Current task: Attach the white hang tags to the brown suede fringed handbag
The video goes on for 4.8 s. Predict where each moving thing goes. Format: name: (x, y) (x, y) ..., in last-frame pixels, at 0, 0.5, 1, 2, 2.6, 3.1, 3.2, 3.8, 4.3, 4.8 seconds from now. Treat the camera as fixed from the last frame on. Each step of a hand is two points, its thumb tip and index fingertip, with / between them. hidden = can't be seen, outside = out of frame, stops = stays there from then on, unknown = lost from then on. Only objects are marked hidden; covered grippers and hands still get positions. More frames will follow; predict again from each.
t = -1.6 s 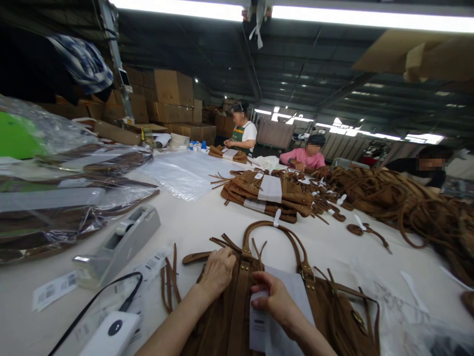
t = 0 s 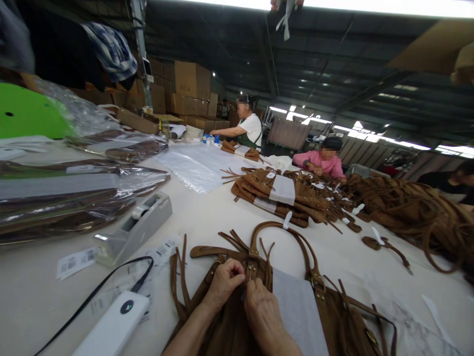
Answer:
rectangular white printed hang tag: hidden hidden (244, 250) (244, 250) (245, 253) (244, 253) (244, 254) (244, 252) (249, 249) (230, 317)
left hand: (243, 278)/(242, 276) (242, 277)/(243, 277) (243, 270)/(241, 270) (246, 274)/(247, 282) (245, 276)/(246, 285) (245, 277)/(245, 286) (245, 277)/(245, 287) (245, 279)/(247, 287) (243, 279)/(250, 272) (243, 297)/(252, 286)
right hand: (257, 294)/(248, 293) (252, 274)/(248, 275) (252, 265)/(255, 266) (253, 270)/(256, 268) (251, 275)/(254, 273) (250, 278)/(252, 276) (249, 277)/(252, 275) (254, 266)/(254, 267) (258, 254)/(257, 258) (242, 321)/(238, 315)

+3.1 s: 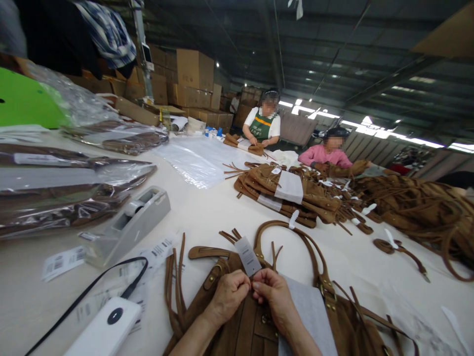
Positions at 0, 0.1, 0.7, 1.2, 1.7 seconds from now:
rectangular white printed hang tag: (247, 257) (248, 258) (247, 256) (253, 253) (230, 329)
left hand: (248, 285)/(248, 295) (248, 284)/(248, 295) (247, 286)/(250, 296) (246, 287)/(254, 279) (246, 308)/(255, 295)
right hand: (254, 286)/(256, 283) (253, 285)/(256, 283) (259, 273)/(258, 273) (263, 260)/(262, 263) (244, 333)/(239, 327)

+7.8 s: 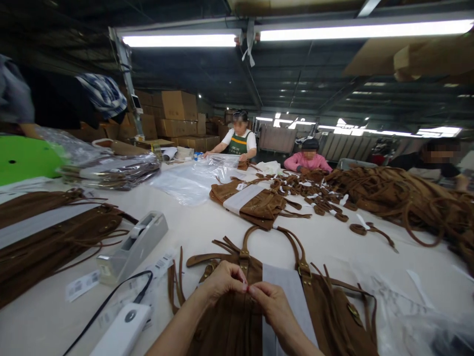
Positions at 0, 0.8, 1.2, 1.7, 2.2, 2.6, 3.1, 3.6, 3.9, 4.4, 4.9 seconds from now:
white hang tag with cross in clear sleeve: (245, 285) (268, 310) (267, 310) (263, 304) (263, 302) (243, 291) (240, 288) (240, 285) (240, 284) (240, 274) (236, 273)
left hand: (247, 290)/(247, 287) (243, 259)/(244, 255) (242, 258)/(247, 255) (240, 256)/(249, 254) (238, 258)/(244, 256) (222, 253)/(227, 253) (219, 255)/(225, 253) (227, 255)/(233, 252) (230, 252)/(232, 254) (229, 250)/(229, 250) (230, 273)/(230, 271)
right hand: (250, 287)/(248, 297) (251, 266)/(251, 274) (252, 264)/(250, 270) (248, 258)/(248, 266) unknown

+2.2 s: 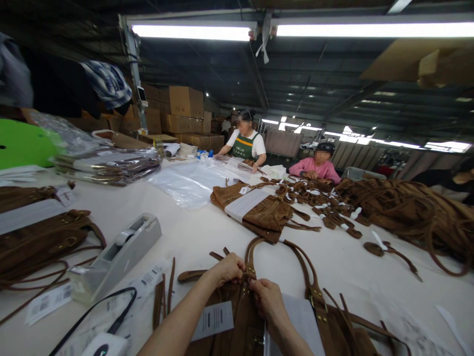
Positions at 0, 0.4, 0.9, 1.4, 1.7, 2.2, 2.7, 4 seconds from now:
white hang tag with cross in clear sleeve: (268, 339) (244, 324) (240, 319) (240, 314) (240, 313) (241, 301) (238, 302) (222, 281)
left hand: (241, 279)/(247, 278) (221, 272)/(228, 272) (218, 275)/(225, 273) (228, 276)/(235, 272) (231, 272)/(233, 274) (231, 272)/(231, 272) (231, 306)/(231, 301) (215, 295)/(216, 288)

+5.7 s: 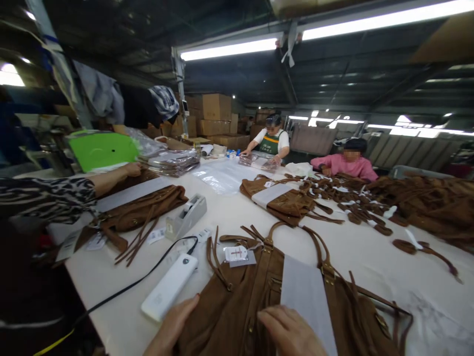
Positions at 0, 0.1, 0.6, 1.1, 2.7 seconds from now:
brown suede fringed handbag: (289, 309) (292, 303) (292, 293) (291, 293) (300, 297)
left hand: (207, 295)/(211, 305) (200, 296)/(208, 303) (195, 303)/(197, 320) (197, 294)/(213, 312) unknown

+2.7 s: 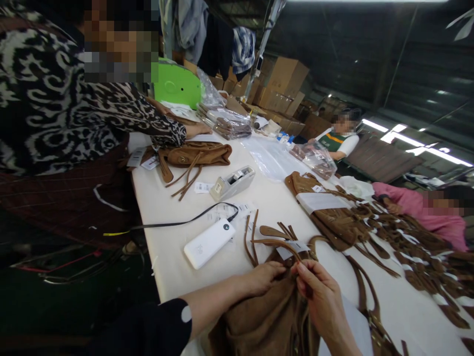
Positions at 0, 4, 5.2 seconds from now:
brown suede fringed handbag: (315, 318) (314, 313) (330, 343)
right hand: (299, 265)/(298, 269) (305, 283)/(306, 284) (265, 280)/(266, 287)

